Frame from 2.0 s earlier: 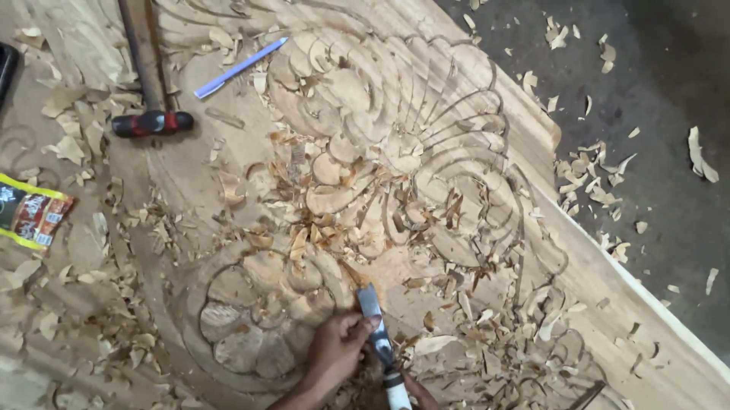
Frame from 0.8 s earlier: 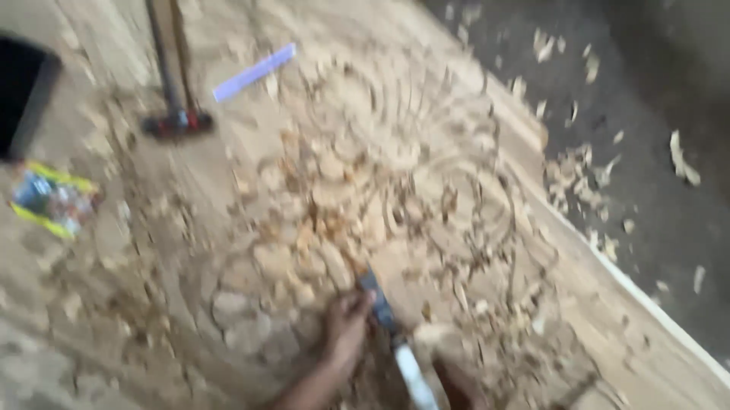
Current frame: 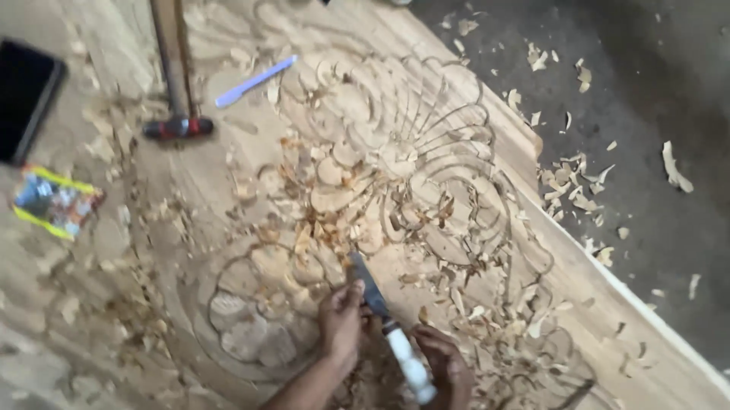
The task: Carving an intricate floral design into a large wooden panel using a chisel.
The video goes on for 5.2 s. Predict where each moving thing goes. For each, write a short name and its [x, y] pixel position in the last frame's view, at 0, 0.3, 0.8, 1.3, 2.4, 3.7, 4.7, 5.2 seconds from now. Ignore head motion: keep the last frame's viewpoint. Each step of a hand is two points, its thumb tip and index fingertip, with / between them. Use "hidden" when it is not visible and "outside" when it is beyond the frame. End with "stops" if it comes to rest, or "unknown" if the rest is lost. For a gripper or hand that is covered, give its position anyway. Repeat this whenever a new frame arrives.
white-handled chisel: [390, 327] [350, 321] [374, 349] [368, 351] [368, 325] [410, 316] [361, 308] [364, 301]
left hand: [357, 282]/[366, 286] [326, 282]/[339, 286] [368, 326]/[369, 334] [362, 323]/[364, 340] [349, 290]/[357, 292] [314, 261]/[307, 232] [349, 286]/[343, 300] [348, 282]/[345, 294]
right hand: [449, 359]/[423, 338] [370, 367]/[378, 329] [386, 392]/[383, 359] [386, 386]/[388, 357] [379, 359]/[382, 324] [411, 357]/[422, 326] [373, 355]/[378, 318] [379, 345]/[380, 308]

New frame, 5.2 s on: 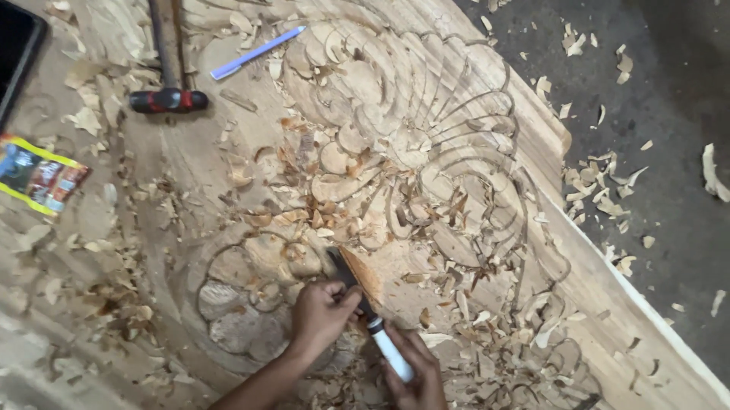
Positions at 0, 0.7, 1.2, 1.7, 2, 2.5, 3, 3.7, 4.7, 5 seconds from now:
white-handled chisel: [370, 314] [370, 313] [453, 315] [398, 343] [396, 340] [398, 340] [444, 310] [529, 331] [425, 335] [420, 329]
left hand: [354, 293]/[351, 305] [352, 280]/[355, 288] [358, 305]/[364, 287] [384, 310]/[379, 321] [377, 299]/[376, 311] [380, 305]/[380, 308] [380, 310]/[379, 278] [330, 352]/[338, 334] [403, 313]/[401, 333] [398, 309]/[397, 316]
right hand: [384, 362]/[386, 323] [388, 354]/[391, 319] [462, 368]/[461, 334] [421, 388]/[404, 357] [420, 386]/[414, 353] [423, 384]/[417, 352] [443, 392]/[448, 348] [537, 379]/[542, 344] [446, 356]/[443, 334] [444, 356]/[438, 332]

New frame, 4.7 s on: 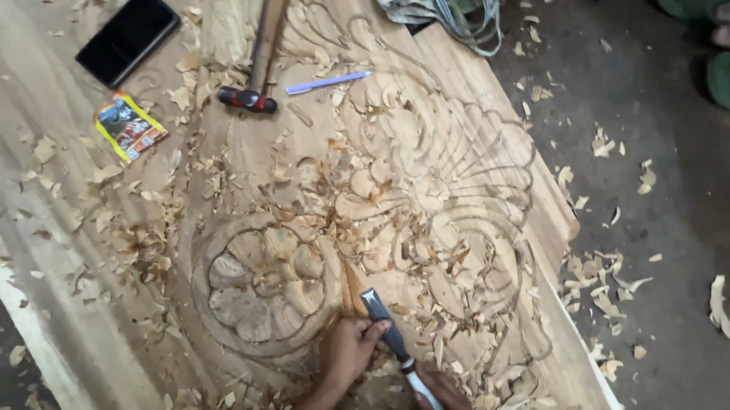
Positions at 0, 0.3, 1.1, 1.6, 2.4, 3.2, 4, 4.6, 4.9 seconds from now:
white-handled chisel: [401, 353] [398, 345] [391, 333] [384, 330] [372, 333] [407, 333] [404, 344] [387, 335] [377, 331]
left hand: [386, 320]/[380, 340] [382, 316]/[380, 324] [376, 308]/[372, 315] [373, 306]/[371, 314] [364, 308]/[360, 314] [375, 305]/[373, 304] [389, 314]/[386, 325] [373, 302]/[376, 312] [363, 296]/[367, 304]
right hand: [417, 385]/[420, 361] [414, 381]/[415, 355] [423, 386]/[416, 362] [418, 385]/[410, 361] [382, 372]/[389, 342] [421, 375]/[428, 343] [420, 382]/[422, 352] [398, 376]/[402, 345] [379, 374]/[387, 342]

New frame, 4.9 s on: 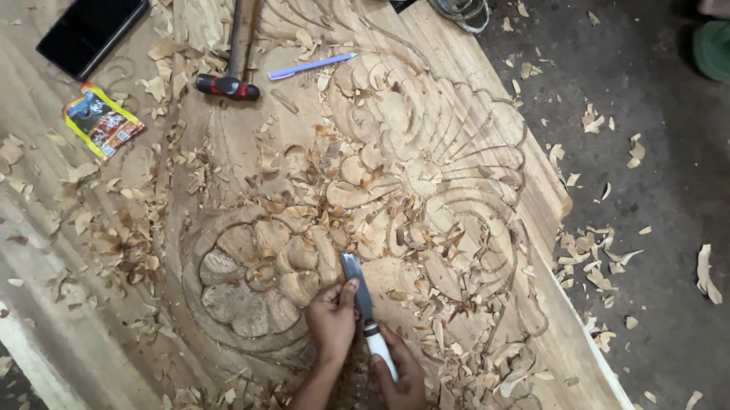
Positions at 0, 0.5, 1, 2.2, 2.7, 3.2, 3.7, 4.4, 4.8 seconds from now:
white-handled chisel: [367, 318] [360, 314] [386, 327] [363, 319] [388, 312] [414, 312] [418, 311] [397, 324] [397, 324]
left hand: [352, 283]/[356, 291] [329, 289]/[335, 284] [370, 307]/[371, 307] [349, 285]/[354, 285] [339, 274]/[337, 258] [320, 223]/[319, 209] [361, 304]/[355, 269] [372, 299]/[373, 304] [373, 295]/[376, 301]
right hand: [372, 360]/[378, 328] [373, 365]/[382, 335] [404, 370]/[405, 337] [364, 359]/[374, 327] [386, 354]/[398, 326] [411, 354]/[428, 320] [417, 352]/[428, 319] [415, 361]/[415, 330] [417, 362]/[416, 331]

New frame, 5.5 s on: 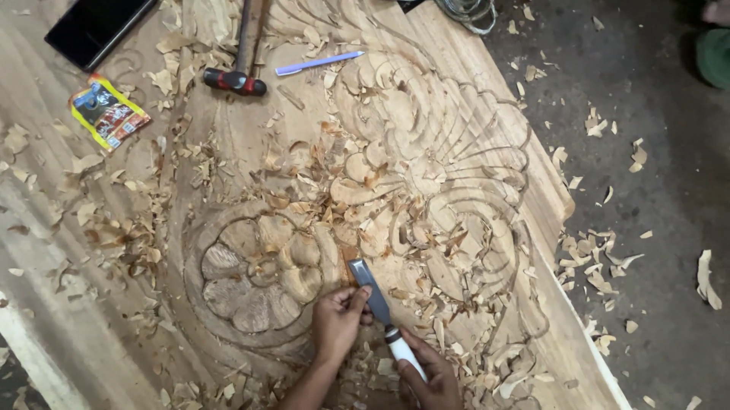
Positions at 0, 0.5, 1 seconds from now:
white-handled chisel: [387, 323] [373, 324] [434, 322]
left hand: [367, 291]/[370, 297] [355, 288]/[360, 291] [359, 296]/[355, 268]
right hand: [401, 367]/[403, 336] [377, 365]/[385, 331] [420, 364]/[436, 334]

